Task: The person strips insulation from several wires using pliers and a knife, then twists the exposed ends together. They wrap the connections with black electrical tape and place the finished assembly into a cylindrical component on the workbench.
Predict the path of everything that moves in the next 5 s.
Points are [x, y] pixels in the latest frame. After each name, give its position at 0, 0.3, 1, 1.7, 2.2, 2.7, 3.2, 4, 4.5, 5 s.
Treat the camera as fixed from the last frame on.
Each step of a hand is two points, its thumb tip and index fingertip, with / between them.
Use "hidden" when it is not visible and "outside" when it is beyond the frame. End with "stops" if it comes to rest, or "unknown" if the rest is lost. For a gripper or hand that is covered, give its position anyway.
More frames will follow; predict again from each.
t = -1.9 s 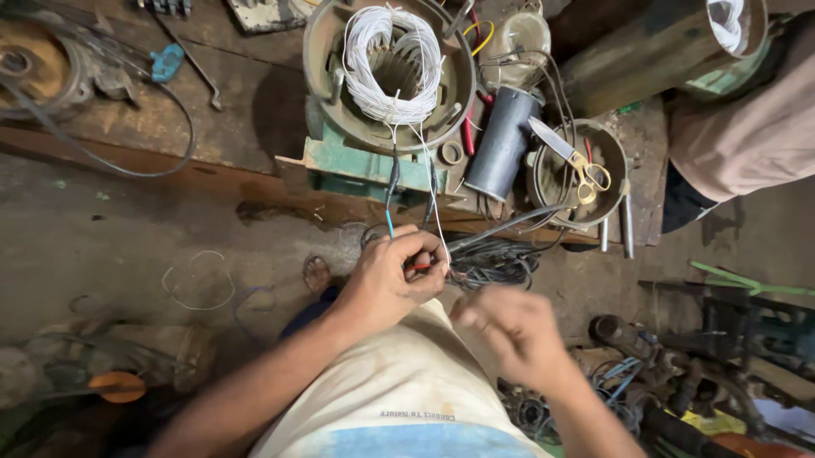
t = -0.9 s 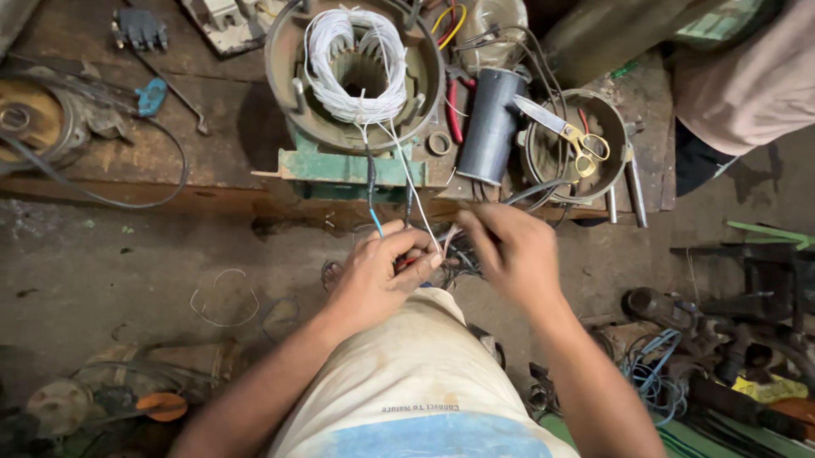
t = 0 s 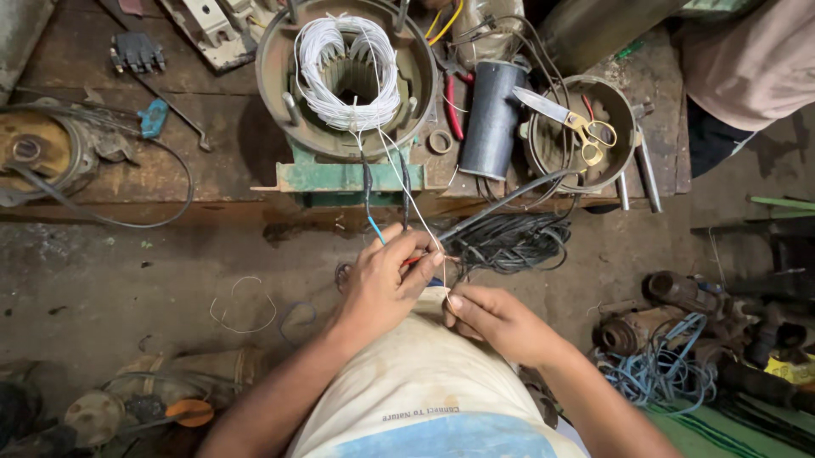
right hand: [453, 302]/[453, 328] [476, 290]/[474, 290] [445, 241]/[437, 239] [451, 305]/[451, 301] [447, 334]/[451, 324] [492, 224]/[492, 227] [476, 289]/[473, 288] [481, 241]/[477, 240] [459, 245]/[453, 245] [441, 258]/[432, 260]

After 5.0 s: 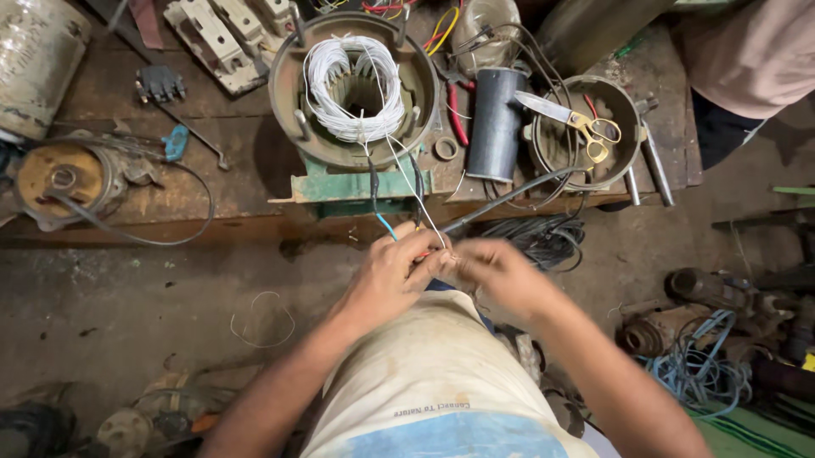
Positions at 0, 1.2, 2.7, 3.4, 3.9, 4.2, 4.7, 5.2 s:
motor lead wires spliced to black cable: [437, 237] [429, 239] [430, 236] [419, 207] [414, 210] [418, 217] [386, 238] [386, 238]
left hand: [445, 254]/[443, 248] [442, 257]/[439, 252] [440, 252]/[438, 245] [439, 226]/[433, 220] [439, 232]/[426, 223] [426, 235]/[424, 223] [368, 294]/[352, 263] [367, 305]/[356, 290]
right hand: [451, 260]/[442, 263] [458, 264]/[455, 277] [457, 274]/[456, 291] [456, 233]/[450, 230] [446, 241]/[448, 233] [452, 233]/[443, 240] [484, 189]/[491, 182] [413, 134]/[416, 119]

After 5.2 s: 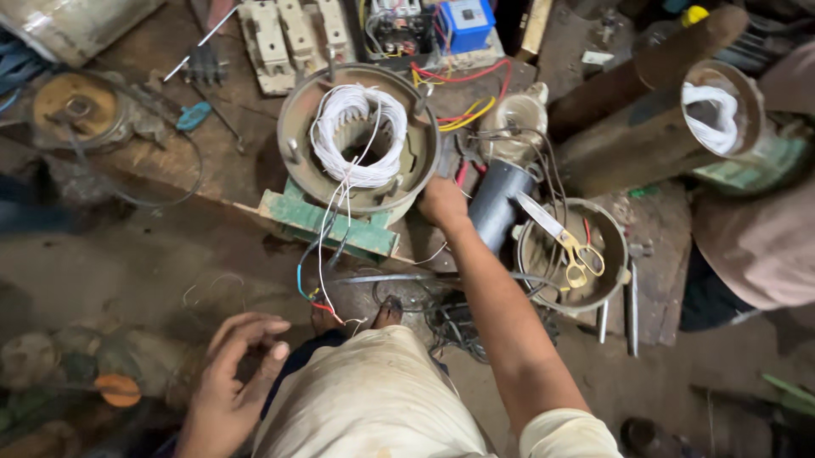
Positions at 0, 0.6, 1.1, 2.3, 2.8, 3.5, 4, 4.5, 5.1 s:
motor lead wires spliced to black cable: [323, 290] [323, 290] [323, 290] [323, 290] [323, 290] [323, 290] [353, 293] [348, 303] [352, 305]
red-handled pliers: [467, 165] [467, 165] [455, 182] [509, 319] [432, 358] [402, 353] [421, 364] [401, 358] [402, 350]
green-handled long-nose pliers: hidden [437, 249] [296, 362] [281, 379] [294, 353] [309, 345] [320, 334] [321, 342] [315, 342]
left hand: [283, 348]/[281, 328] [414, 344]/[390, 280] [283, 374]/[301, 356] [296, 399]/[278, 397] [297, 366]/[286, 356] [305, 364]/[291, 359] [311, 350]/[296, 346] [312, 362]/[294, 358] [310, 353]/[291, 349]
right hand: [417, 195]/[426, 182] [487, 274]/[483, 268] [452, 162]/[469, 168] [500, 308]/[493, 308] [441, 381]/[456, 362] [419, 376]/[431, 363] [417, 398]/[441, 356] [424, 381]/[431, 334] [417, 380]/[433, 342]

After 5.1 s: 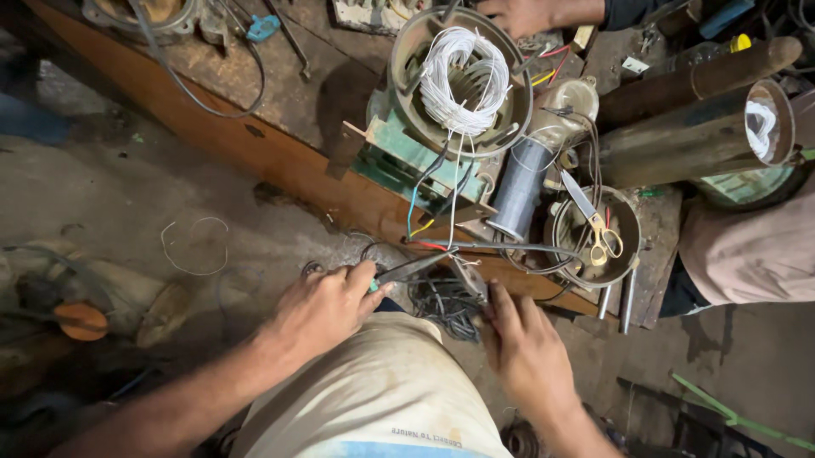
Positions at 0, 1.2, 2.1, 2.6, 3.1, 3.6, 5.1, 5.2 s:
motor lead wires spliced to black cable: [448, 242] [451, 237] [455, 241] [427, 227] [427, 227] [427, 227] [398, 227] [398, 226]
red-handled pliers: [478, 293] [495, 303] [496, 321] [514, 266] [502, 161] stops
green-handled long-nose pliers: [388, 276] [403, 272] [401, 273] [359, 287] [406, 320] [513, 255] [435, 259] [424, 254]
left hand: [384, 286]/[362, 281] [396, 292]/[374, 283] [399, 285]/[376, 278] [367, 299]/[347, 291] [402, 353]/[382, 335] [529, 303]/[512, 284] [399, 267]/[394, 259] [398, 267]/[394, 258]
right hand: [478, 324]/[495, 292] [498, 321]/[511, 315] [498, 365]/[491, 328] [513, 280]/[511, 265] [520, 231]/[508, 240] [513, 270]/[490, 237] [444, 281]/[433, 251] [428, 275]/[416, 245]

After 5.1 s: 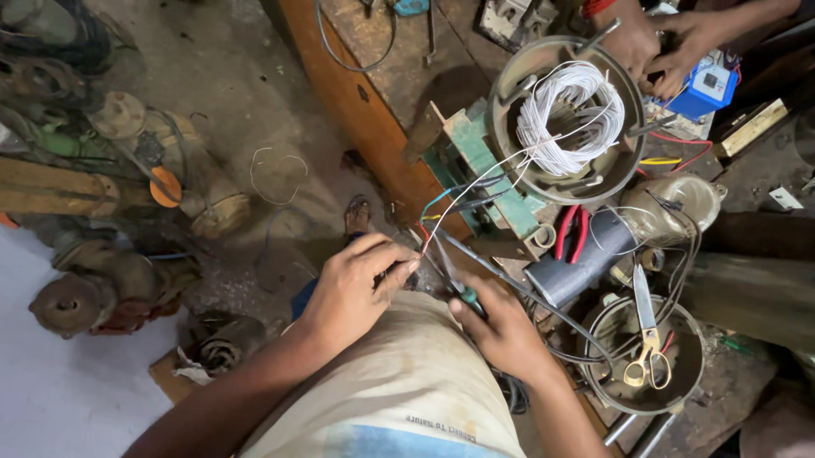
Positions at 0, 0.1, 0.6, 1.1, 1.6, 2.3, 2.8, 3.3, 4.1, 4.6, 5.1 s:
motor lead wires spliced to black cable: [432, 229] [432, 227] [432, 226] [429, 227] [424, 225] [437, 229] [438, 231] [445, 200] [500, 251] [490, 240] [485, 241]
green-handled long-nose pliers: [456, 282] [447, 272] [436, 261] [431, 262] [424, 252] [586, 284] [573, 224] [571, 232] stops
left hand: [412, 267]/[411, 256] [411, 266]/[412, 256] [405, 262]/[410, 251] [403, 261]/[405, 249] [394, 257]/[404, 243] [439, 248]/[423, 260] [343, 252]/[352, 221] [439, 230]/[442, 216] [488, 263]/[492, 247] [479, 238]/[466, 239] [453, 238]/[459, 223]
right hand: [453, 308]/[459, 275] [440, 293]/[445, 260] [427, 284]/[428, 253] [423, 281]/[409, 266] [410, 264]/[422, 254] [569, 295]/[601, 275] [569, 239]/[591, 222] [491, 231]/[496, 187] [600, 236]/[582, 230] [570, 246]/[560, 226] [595, 250]/[585, 233]

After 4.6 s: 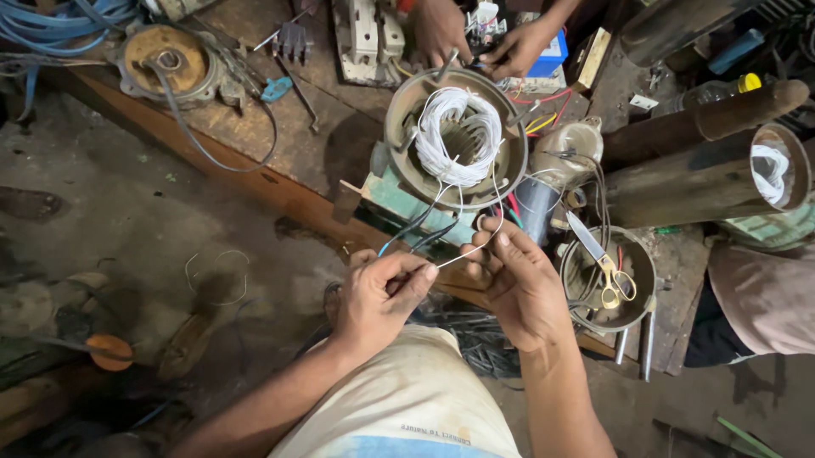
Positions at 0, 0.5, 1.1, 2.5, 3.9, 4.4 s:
motor lead wires spliced to black cable: [442, 262] [438, 265] [420, 278] [428, 276] [426, 258] [416, 257]
roll of black electrical tape: [485, 223] [490, 222] [495, 222] [452, 296] [431, 243] [446, 265]
left hand: [433, 271]/[423, 276] [413, 282]/[410, 266] [403, 295]/[405, 288] [413, 293]/[406, 276] [426, 272]/[415, 269] [426, 283]/[416, 266]
right hand: [504, 239]/[489, 226] [524, 233]/[510, 222] [488, 233]/[487, 223] [451, 315]/[452, 306] [467, 275]/[480, 247] [484, 269]/[462, 266]

